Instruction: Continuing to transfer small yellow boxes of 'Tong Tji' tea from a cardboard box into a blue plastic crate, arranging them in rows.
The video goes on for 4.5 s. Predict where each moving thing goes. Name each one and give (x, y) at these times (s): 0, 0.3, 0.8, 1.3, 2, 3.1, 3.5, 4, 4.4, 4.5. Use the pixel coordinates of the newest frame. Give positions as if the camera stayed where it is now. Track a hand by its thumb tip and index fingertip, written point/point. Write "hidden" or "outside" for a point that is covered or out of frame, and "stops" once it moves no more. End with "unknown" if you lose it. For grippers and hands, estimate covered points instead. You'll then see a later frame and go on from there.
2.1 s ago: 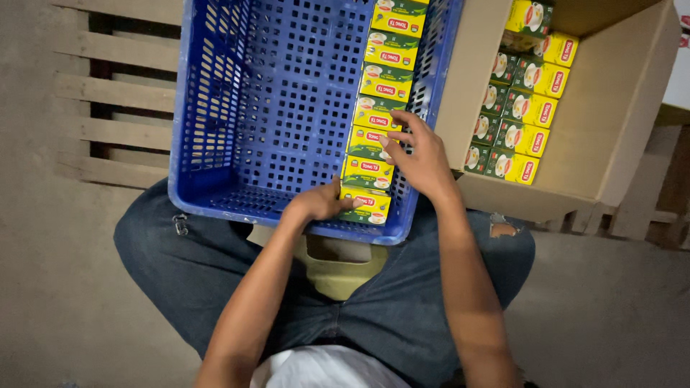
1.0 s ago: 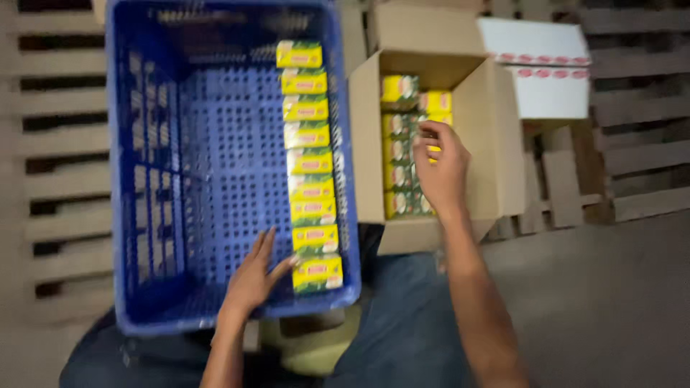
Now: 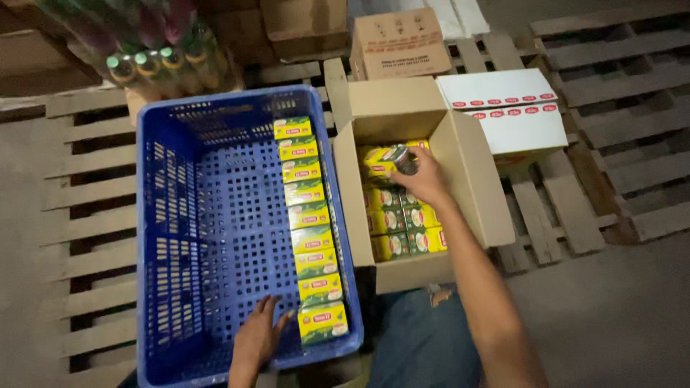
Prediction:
yellow-green Tong Tji tea box: (388, 163) (406, 165) (293, 272) (285, 294) (315, 292) (315, 293) (317, 291) (318, 286) (318, 292) (318, 292)
left hand: (291, 320)/(280, 303) (288, 310)/(279, 297) (258, 304)/(256, 282) (276, 315)/(255, 281) (314, 304)/(298, 286) (312, 272)/(305, 282) (319, 289)/(304, 292) (305, 282)/(293, 286) (283, 314)/(266, 294) (287, 312)/(271, 290)
right hand: (389, 178)/(404, 158) (414, 188)/(442, 159) (309, 290)/(316, 253) (296, 313)/(300, 276) (319, 271)/(334, 232) (318, 273)/(327, 238) (320, 271)/(324, 239) (320, 306)/(311, 275) (426, 193)/(423, 181) (424, 180)/(418, 171)

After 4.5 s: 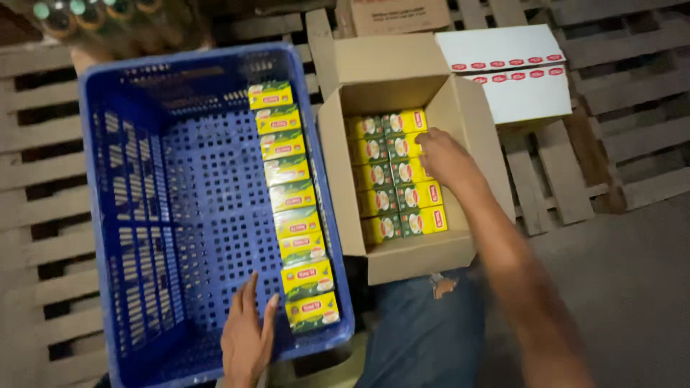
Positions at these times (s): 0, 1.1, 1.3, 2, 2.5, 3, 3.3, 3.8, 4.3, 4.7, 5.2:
yellow-green Tong Tji tea box: (405, 147) (409, 147) (410, 147) (404, 141) (377, 165) (290, 242) (270, 259) (270, 250) (294, 253) (300, 251) (299, 250)
left hand: (274, 305)/(255, 280) (266, 304)/(254, 285) (268, 301)/(255, 285) (267, 301)/(255, 281) (266, 304)/(256, 283) (247, 282)/(264, 266) (242, 266)/(257, 248) (269, 265)/(248, 238) (296, 264)/(267, 234) (320, 271)/(278, 230) (317, 260)/(272, 231)
right hand: (422, 157)/(414, 146) (407, 173)/(399, 136) (409, 172)/(400, 137) (405, 153)/(409, 131) (378, 187)/(373, 151) (307, 274)/(277, 240) (280, 273)/(257, 269) (300, 236)/(296, 215) (306, 229)/(300, 208) stops

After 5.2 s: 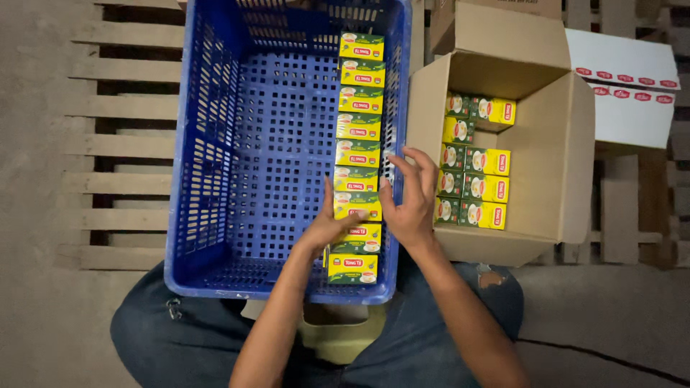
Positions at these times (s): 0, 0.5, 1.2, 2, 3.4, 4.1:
yellow-green Tong Tji tea box: (458, 130) (458, 130) (458, 130) (436, 130) (388, 173) (323, 170)
left hand: (378, 221)/(335, 182) (363, 197)/(351, 183) (316, 221)/(298, 207) (303, 233)/(289, 221) (305, 221)/(306, 206) (314, 175)/(301, 153)
right hand: (387, 184)/(390, 164) (384, 184)/(386, 163) (505, 132)/(511, 119) (444, 122)/(474, 125) (409, 158)/(412, 162) (394, 165)/(387, 174)

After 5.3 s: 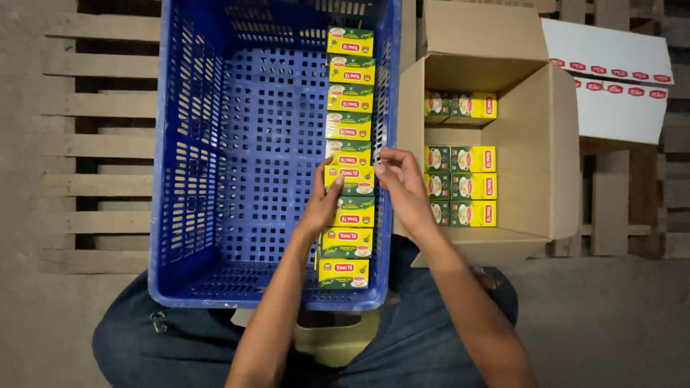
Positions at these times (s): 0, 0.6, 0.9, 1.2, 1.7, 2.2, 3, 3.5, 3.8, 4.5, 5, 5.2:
yellow-green Tong Tji tea box: (437, 105) (437, 105) (437, 105) (437, 105) (437, 105) (430, 108) (430, 116) (449, 115) (465, 114) (379, 158) (311, 206) (310, 202)
left hand: (351, 177)/(340, 159) (355, 188)/(323, 157) (349, 178)/(333, 156) (353, 181)/(335, 157) (314, 194)/(296, 176) (301, 226)/(282, 211) (307, 229)/(291, 217) (306, 227)/(291, 215) (305, 228)/(291, 216) (292, 214)/(293, 202) (301, 213)/(293, 183) (299, 209)/(290, 182)
right hand: (379, 172)/(383, 161) (380, 174)/(382, 163) (375, 177)/(379, 163) (372, 180)/(374, 167) (449, 154)/(455, 134) (432, 140)/(441, 103) (433, 143)/(439, 109) (451, 148)/(460, 112) (470, 129)/(496, 104) (399, 171)/(411, 139) (326, 215)/(328, 184) (325, 211)/(326, 181)

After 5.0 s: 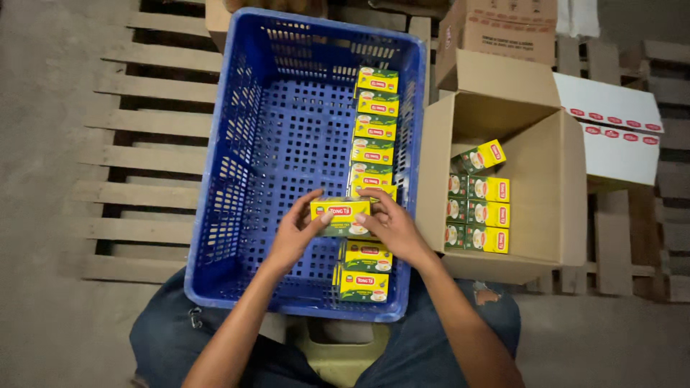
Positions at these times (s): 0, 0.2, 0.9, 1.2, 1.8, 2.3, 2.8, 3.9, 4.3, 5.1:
yellow-green Tong Tji tea box: (340, 218) (338, 214) (368, 168) (379, 169) stops
yellow-green Tong Tji tea box: (481, 156) (481, 156) (481, 156) (481, 156) (481, 156) (481, 156) (478, 156) (498, 133) (430, 166) (330, 213)
left hand: (333, 222)/(325, 196) (329, 219)/(320, 196) (371, 166)/(352, 152) (382, 166)/(362, 154) (390, 178)/(360, 150) (386, 179)/(345, 156) (314, 231)/(302, 210) (305, 245)/(299, 226) (315, 233)/(320, 219) (311, 218)/(307, 204)
right hand: (357, 225)/(358, 198) (355, 222)/(357, 195) (439, 184)/(445, 171) (435, 185)/(444, 171) (429, 208)/(451, 181) (429, 213)/(442, 191) (499, 154)/(488, 154) (503, 164)/(521, 139) (434, 199)/(456, 161) (364, 229)/(338, 215)

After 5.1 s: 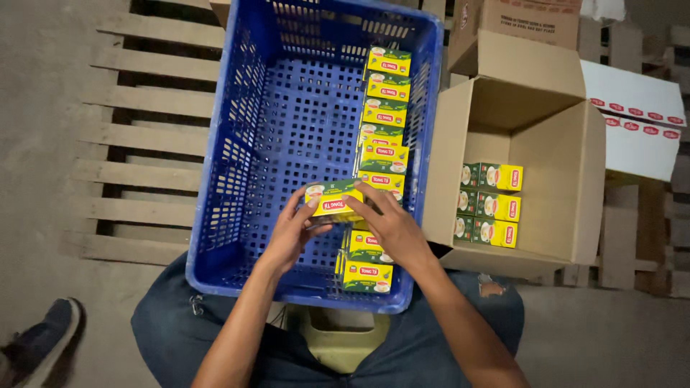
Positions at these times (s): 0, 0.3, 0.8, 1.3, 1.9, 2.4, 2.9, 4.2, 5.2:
yellow-green Tong Tji tea box: (335, 202) (318, 172) (345, 111) (362, 117) (380, 134) (391, 137) stops
yellow-green Tong Tji tea box: (501, 177) (501, 177) (501, 177) (501, 177) (501, 177) (501, 177) (501, 177) (492, 182) (522, 146)
left hand: (316, 206)/(311, 191) (310, 190)/(285, 173) (333, 114)/(315, 97) (349, 110)/(339, 91) (370, 129)/(365, 113) (379, 127)/(371, 113) (403, 163)/(405, 136) (349, 210)/(355, 178) (303, 246)/(301, 218)
right hand: (370, 219)/(344, 205) (395, 202)/(402, 180) (405, 204)/(415, 179) (403, 204)/(412, 180) (403, 205)/(410, 182) (400, 206)/(408, 182) (402, 205)/(411, 182) (507, 193)/(490, 172) (520, 183)/(534, 142)

